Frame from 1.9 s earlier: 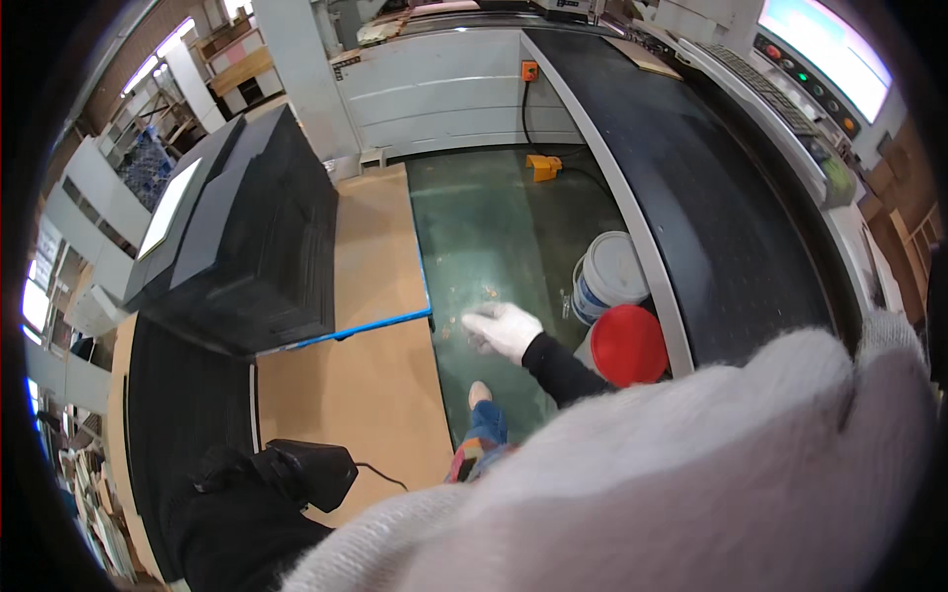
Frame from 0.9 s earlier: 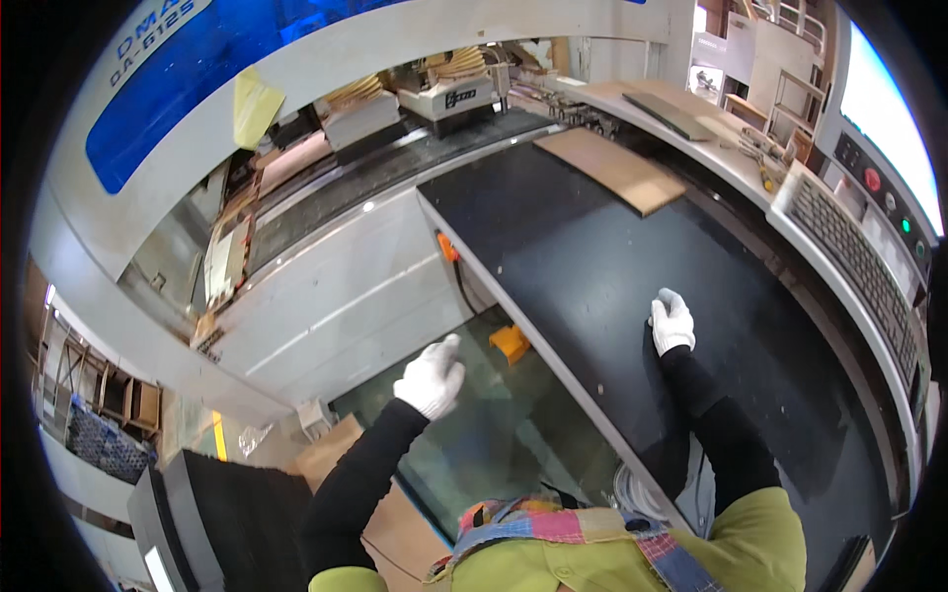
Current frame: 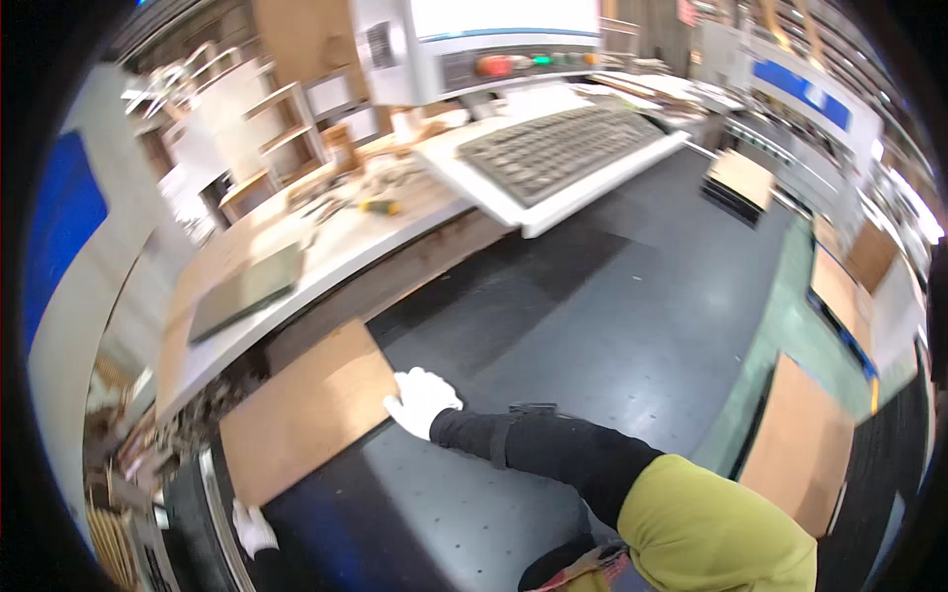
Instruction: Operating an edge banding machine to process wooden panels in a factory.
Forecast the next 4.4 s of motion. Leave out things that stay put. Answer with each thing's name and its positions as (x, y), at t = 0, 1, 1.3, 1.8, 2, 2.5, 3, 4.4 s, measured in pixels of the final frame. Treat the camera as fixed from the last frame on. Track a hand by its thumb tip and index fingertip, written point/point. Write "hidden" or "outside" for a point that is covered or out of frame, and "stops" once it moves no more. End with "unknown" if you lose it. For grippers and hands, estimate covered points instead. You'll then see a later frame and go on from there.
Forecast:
tan wooden panel with dark edges: (307, 411) (678, 265) hidden hidden hidden hidden hidden (698, 267)
left hand: (251, 505)/(237, 499) (740, 381)/(731, 368) (703, 564)/(676, 576) unknown
right hand: (393, 399)/(407, 384) (706, 268)/(702, 252) (674, 471)/(656, 460) unknown

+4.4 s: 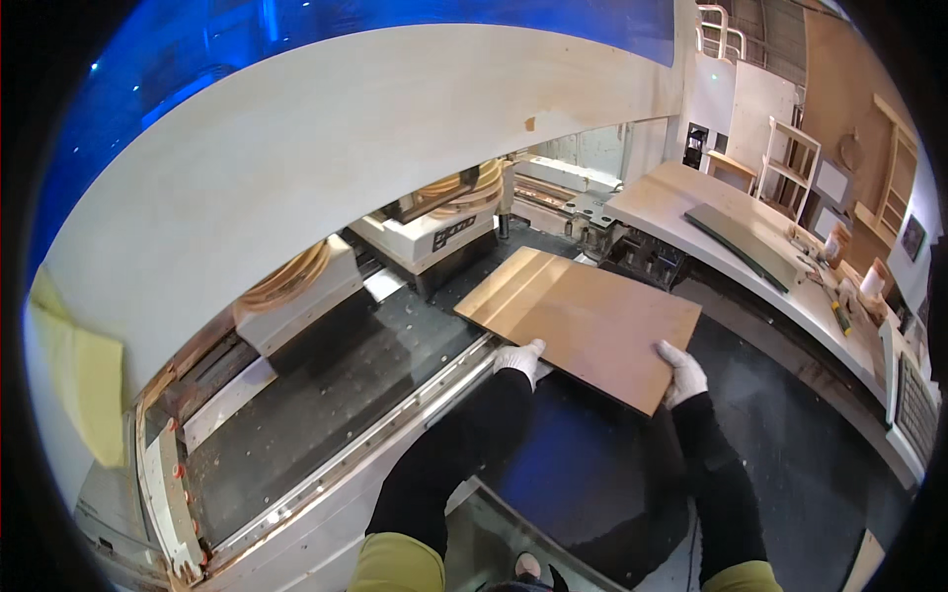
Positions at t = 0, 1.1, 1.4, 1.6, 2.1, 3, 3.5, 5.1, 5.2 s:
dark gray ribbed panel with tan back: (581, 326) (568, 278) (579, 266) (579, 266) (575, 267) (573, 265) (593, 275) hidden hidden
left hand: (543, 338)/(543, 334) (538, 311)/(537, 290) (550, 295)/(550, 276) (549, 298)/(550, 277) (548, 291)/(551, 273) (549, 292)/(551, 276) (566, 404)/(579, 375) unknown
right hand: (662, 345)/(656, 336) (616, 361)/(632, 359) (627, 344)/(640, 346) (628, 343)/(640, 343) (628, 341)/(641, 343) (628, 342)/(642, 344) (618, 347)/(633, 352) unknown

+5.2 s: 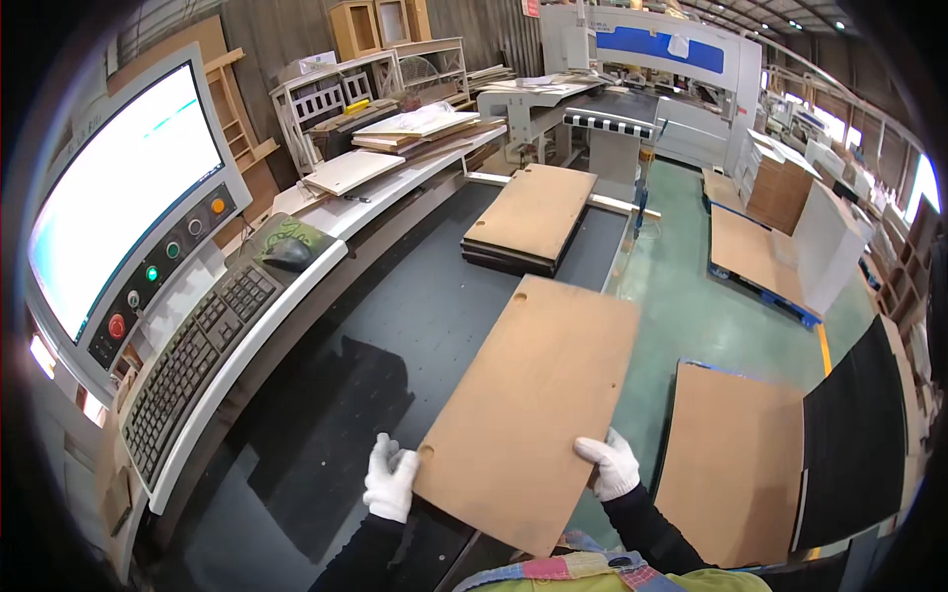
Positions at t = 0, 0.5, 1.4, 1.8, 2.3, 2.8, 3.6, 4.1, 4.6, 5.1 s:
tan wooden panel with dark edges: (529, 410) (538, 231) (549, 186) stops
left hand: (414, 455)/(391, 436) (505, 270)/(492, 286) (666, 258)/(662, 265) (709, 222)/(702, 230) (713, 193)/(710, 199) (713, 165)/(710, 171) (661, 109)/(656, 104) (657, 104)/(652, 105) (641, 98)/(636, 98) (620, 92)/(618, 95)
right hand: (580, 443)/(576, 417) (572, 230)/(570, 227) (667, 249)/(674, 264) (714, 218)/(715, 228) (727, 213)/(728, 219) (744, 233)/(746, 237) (702, 149)/(702, 152) (678, 111)/(678, 113) (642, 95)/(643, 94) (623, 89)/(623, 89)

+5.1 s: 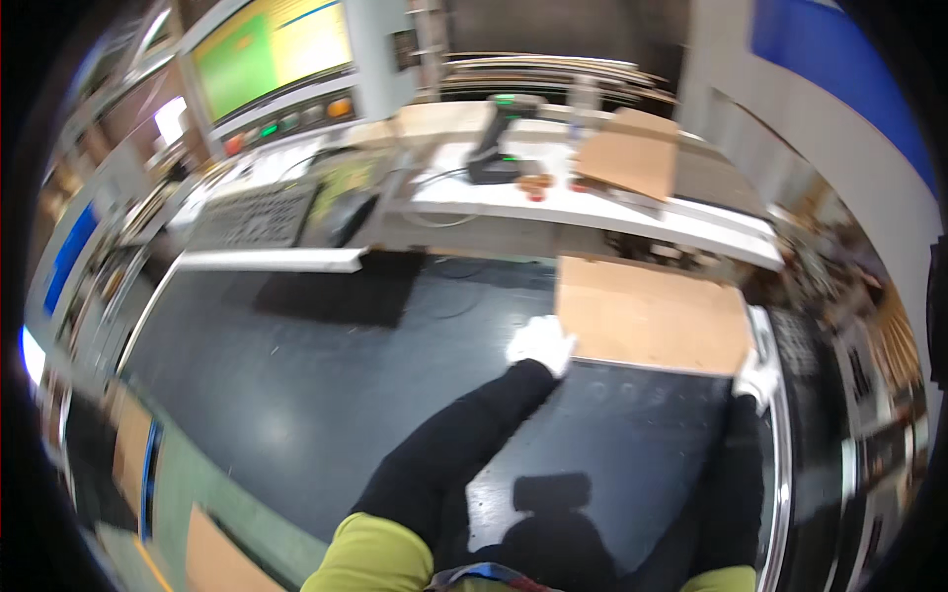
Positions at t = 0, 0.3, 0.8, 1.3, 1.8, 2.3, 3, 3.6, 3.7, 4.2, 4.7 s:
tan wooden panel with white edges: (652, 315) (638, 331) (326, 380) (187, 332) hidden hidden hidden hidden hidden hidden hidden
left hand: (572, 337)/(553, 333) (561, 368)/(540, 363) (275, 399)/(262, 381) (196, 361)/(192, 347) (267, 415)/(269, 393) outside outside outside outside outside outside
right hand: (753, 351)/(768, 352) (746, 351)/(757, 359) (455, 431)/(464, 421) (251, 429)/(258, 407) (342, 584)/(361, 576) unknown

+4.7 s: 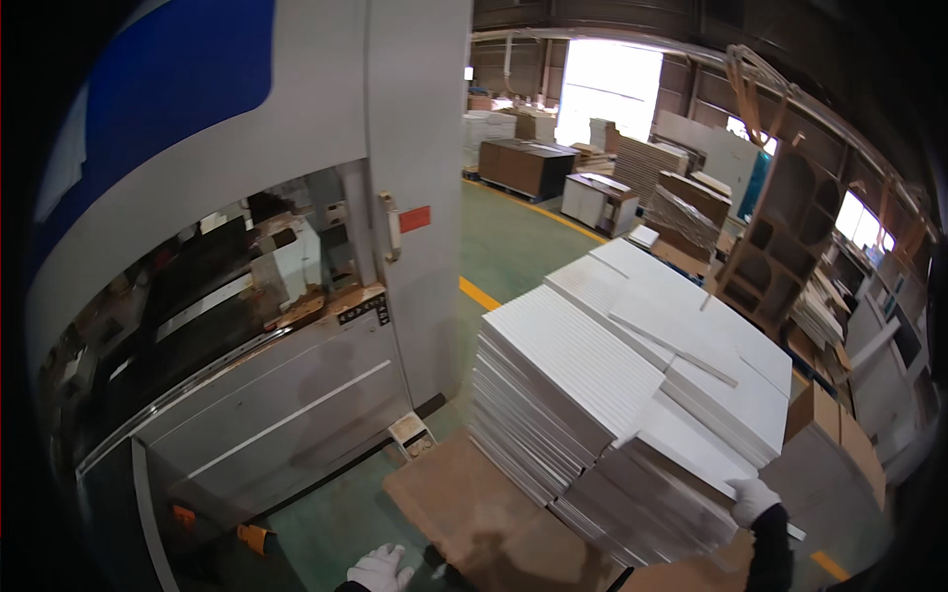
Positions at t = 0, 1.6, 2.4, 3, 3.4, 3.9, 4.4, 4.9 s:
white ribbed panel with tan back: (711, 466) hidden (78, 474) hidden (76, 476) stops
right hand: (729, 509)/(727, 489) (95, 510)/(94, 509) (85, 468)/(86, 470) (88, 485)/(94, 486) (90, 494)/(98, 499) (87, 490)/(93, 491) (88, 494)/(92, 493) (124, 528)/(120, 524)

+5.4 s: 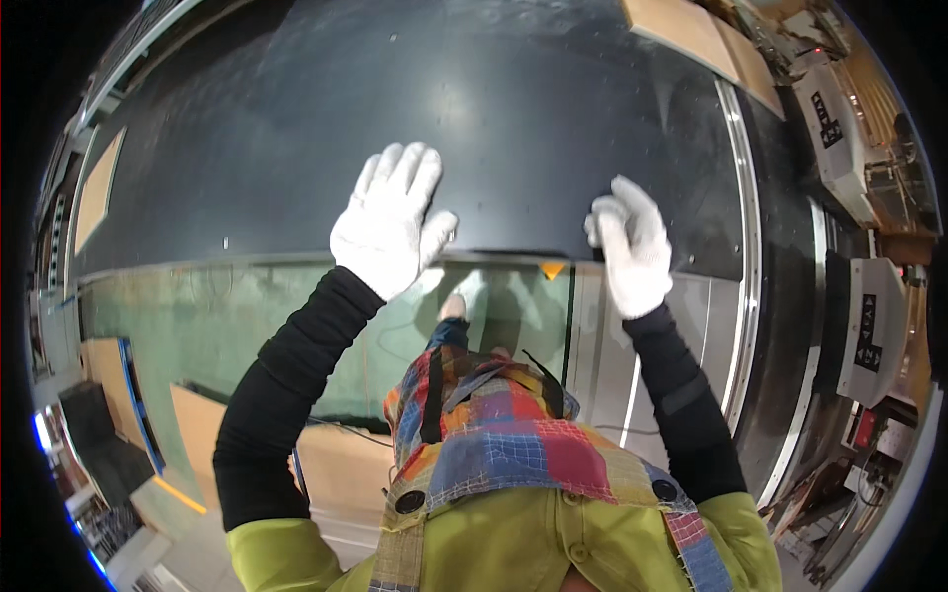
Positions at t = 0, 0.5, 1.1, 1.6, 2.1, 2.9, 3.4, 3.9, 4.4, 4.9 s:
orange foot pedal: (552, 269) (552, 269) (552, 269) (552, 269) (555, 254) (550, 282) (483, 305) hidden hidden hidden
left hand: (445, 222)/(438, 157) (352, 271)/(328, 221) (264, 247)/(239, 216) (435, 354)/(426, 336) (487, 382)/(481, 372) (486, 376)/(484, 370) (433, 412)/(438, 410) (368, 472)/(375, 471) (138, 354)/(135, 348) (82, 232)/(80, 236)
right hand: (609, 216)/(616, 188) (597, 203)/(601, 180) (577, 181)/(587, 163) (524, 327)/(531, 319) (555, 273)/(575, 267) (552, 303)/(562, 293) (452, 345)/(466, 340) (238, 361)/(240, 349) (117, 193)/(125, 184) (120, 166)/(135, 154)

